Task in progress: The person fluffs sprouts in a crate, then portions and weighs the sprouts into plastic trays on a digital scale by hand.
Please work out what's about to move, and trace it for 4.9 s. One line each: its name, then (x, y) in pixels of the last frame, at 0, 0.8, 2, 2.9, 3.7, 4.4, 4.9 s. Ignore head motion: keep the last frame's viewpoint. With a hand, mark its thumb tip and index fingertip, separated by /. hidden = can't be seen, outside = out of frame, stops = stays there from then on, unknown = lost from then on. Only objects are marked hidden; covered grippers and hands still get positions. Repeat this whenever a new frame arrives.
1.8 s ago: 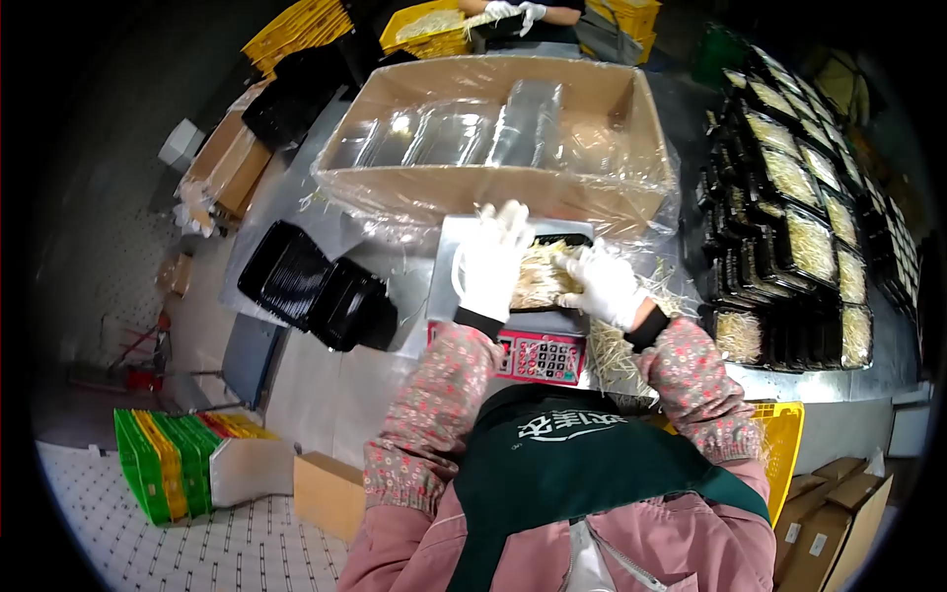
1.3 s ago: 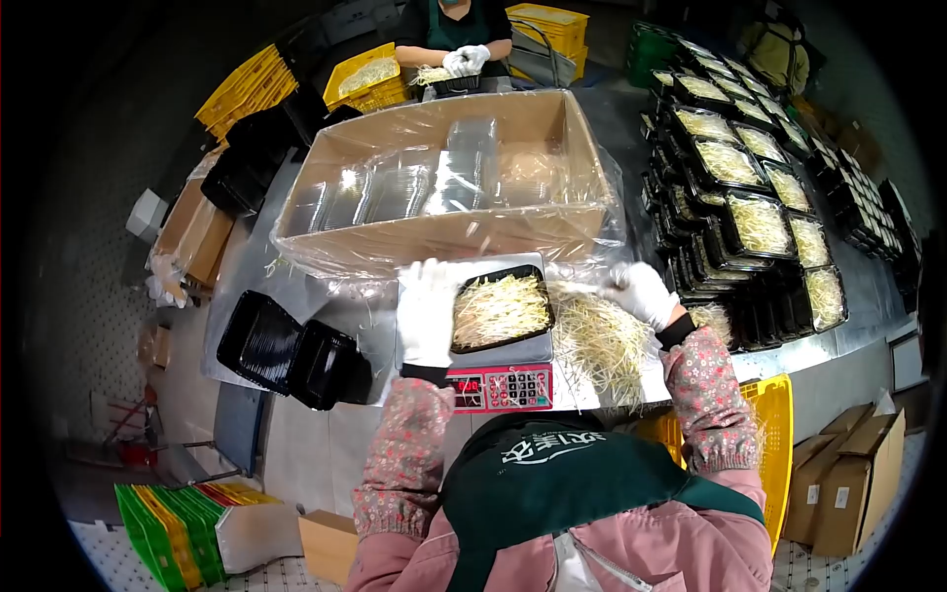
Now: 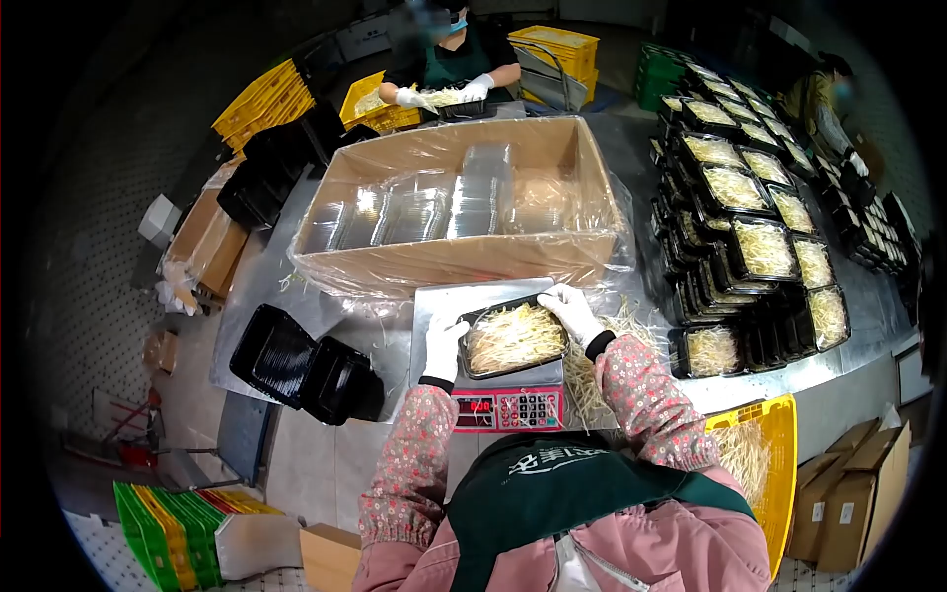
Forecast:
black plastic tray: (512, 337) (541, 345) (724, 344) stops
clear plastic lid: (512, 334) (542, 342) (726, 341) stops
black plastic tray: hidden hidden hidden hidden (333, 300) (658, 341) (694, 368)
left hand: (463, 327)/(464, 308) (490, 371)/(475, 364) (619, 381)/(621, 352) (340, 386)/(337, 386) (343, 331)/(338, 333) (662, 374)/(683, 353) (706, 476)/(722, 470)
right hand: (539, 299)/(541, 301) (590, 348)/(590, 307) (742, 365)/(736, 371) (626, 342)/(629, 341) (663, 365)/(661, 366) (790, 555)/(789, 548) (705, 498)/(719, 481)

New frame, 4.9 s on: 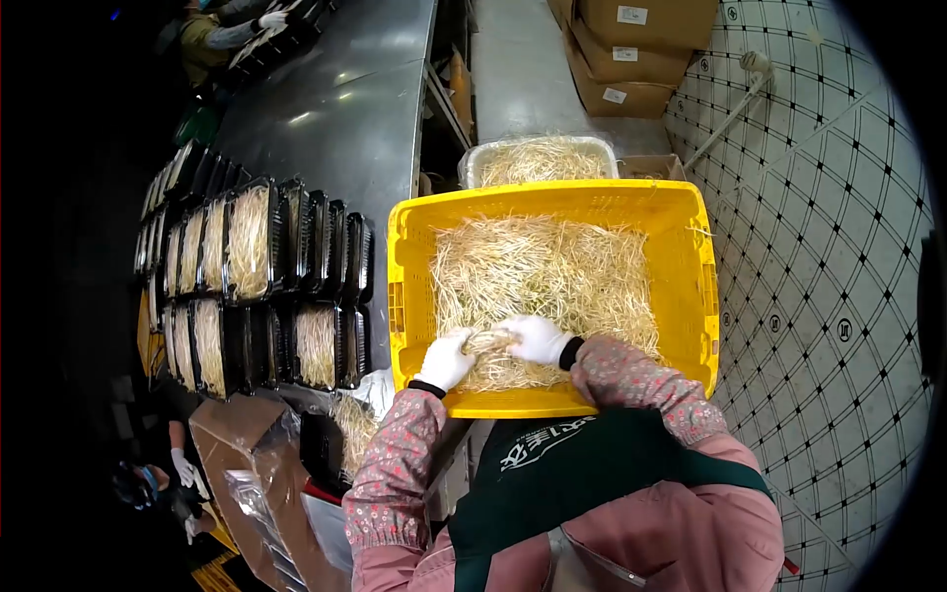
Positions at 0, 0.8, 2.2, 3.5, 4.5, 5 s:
left hand: (477, 357)/(477, 326) (490, 272)/(483, 239) (481, 385)/(468, 318) (498, 342)/(509, 274) (478, 347)/(450, 317) (468, 357)/(453, 339)
right hand: (509, 353)/(493, 327) (512, 269)/(517, 236) (521, 376)/(504, 313) (543, 336)/(536, 268) (523, 292)/(547, 242) (497, 358)/(500, 295)

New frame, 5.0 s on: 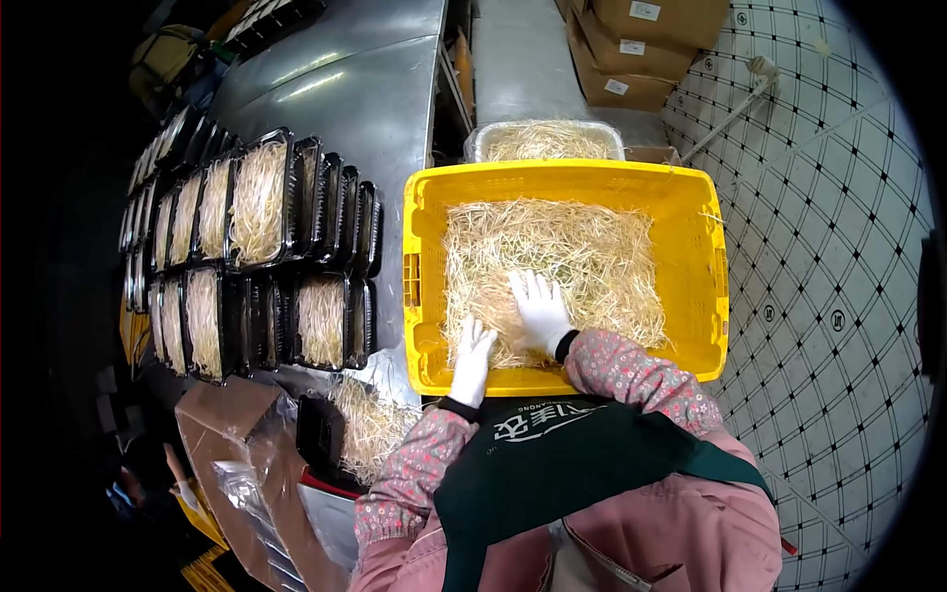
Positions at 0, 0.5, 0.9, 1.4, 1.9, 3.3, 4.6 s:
black plastic tray: (318, 431) (318, 431) (302, 421) (298, 462) (319, 538) (333, 546) (333, 546)
handful of bean sprouts: (506, 318) (518, 276) (497, 290) (339, 449) (320, 553) (332, 552) (332, 552)
left hand: (488, 333)/(468, 315) (302, 464)/(293, 477) (315, 450)/(314, 465) (294, 481)/(290, 489) (322, 556)/(304, 546) (328, 589)/outside (329, 543)/(316, 539)
right hand: (513, 335)/(519, 270) (528, 304)/(524, 253) (511, 321)/(497, 260) (379, 468)/(330, 419) (325, 554)/(304, 554) (306, 470)/(300, 459) (249, 490)/(251, 482)

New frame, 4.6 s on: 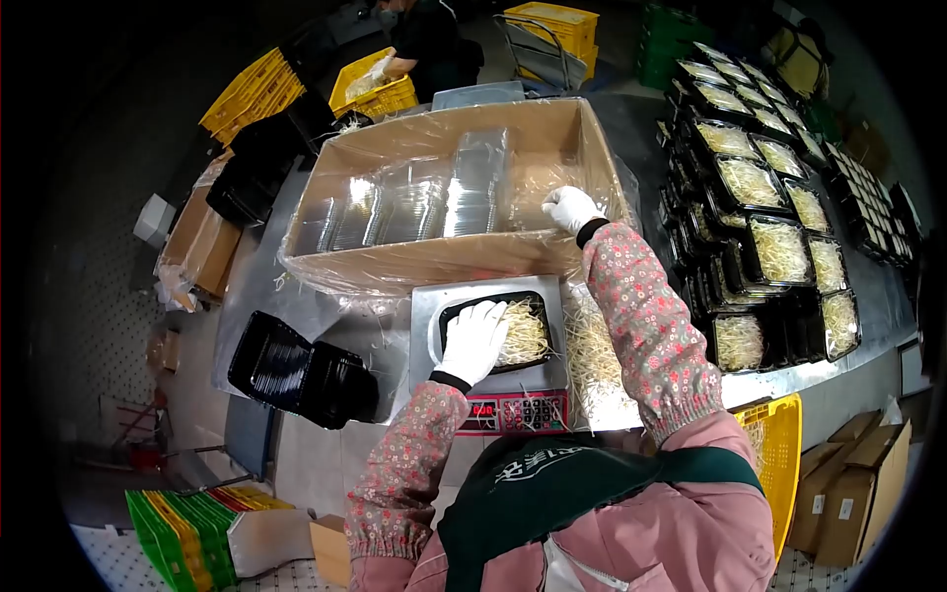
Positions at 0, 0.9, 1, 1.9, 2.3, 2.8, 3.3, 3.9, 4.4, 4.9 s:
clear plastic lid: (539, 200) (544, 209) (540, 232) (400, 321) (376, 345) (371, 350) (458, 296) (461, 297) (432, 302) (366, 336)
left hand: (505, 330)/(503, 308) (401, 331)/(417, 313) (381, 329)/(415, 309) (388, 336)/(393, 312) (336, 362)/(337, 339) (331, 370)/(335, 344) (413, 311)/(431, 280) (421, 301)/(430, 276) (375, 316)/(379, 286) (327, 351)/(333, 320)
right hand: (543, 207)/(547, 207) (564, 219)/(565, 214) (555, 233)/(552, 224) (638, 345)/(643, 337) (624, 314)/(626, 308) (502, 338)/(499, 321) (522, 354)/(496, 287) (622, 322)/(625, 315) (497, 366)/(475, 310) (511, 338)/(489, 280)

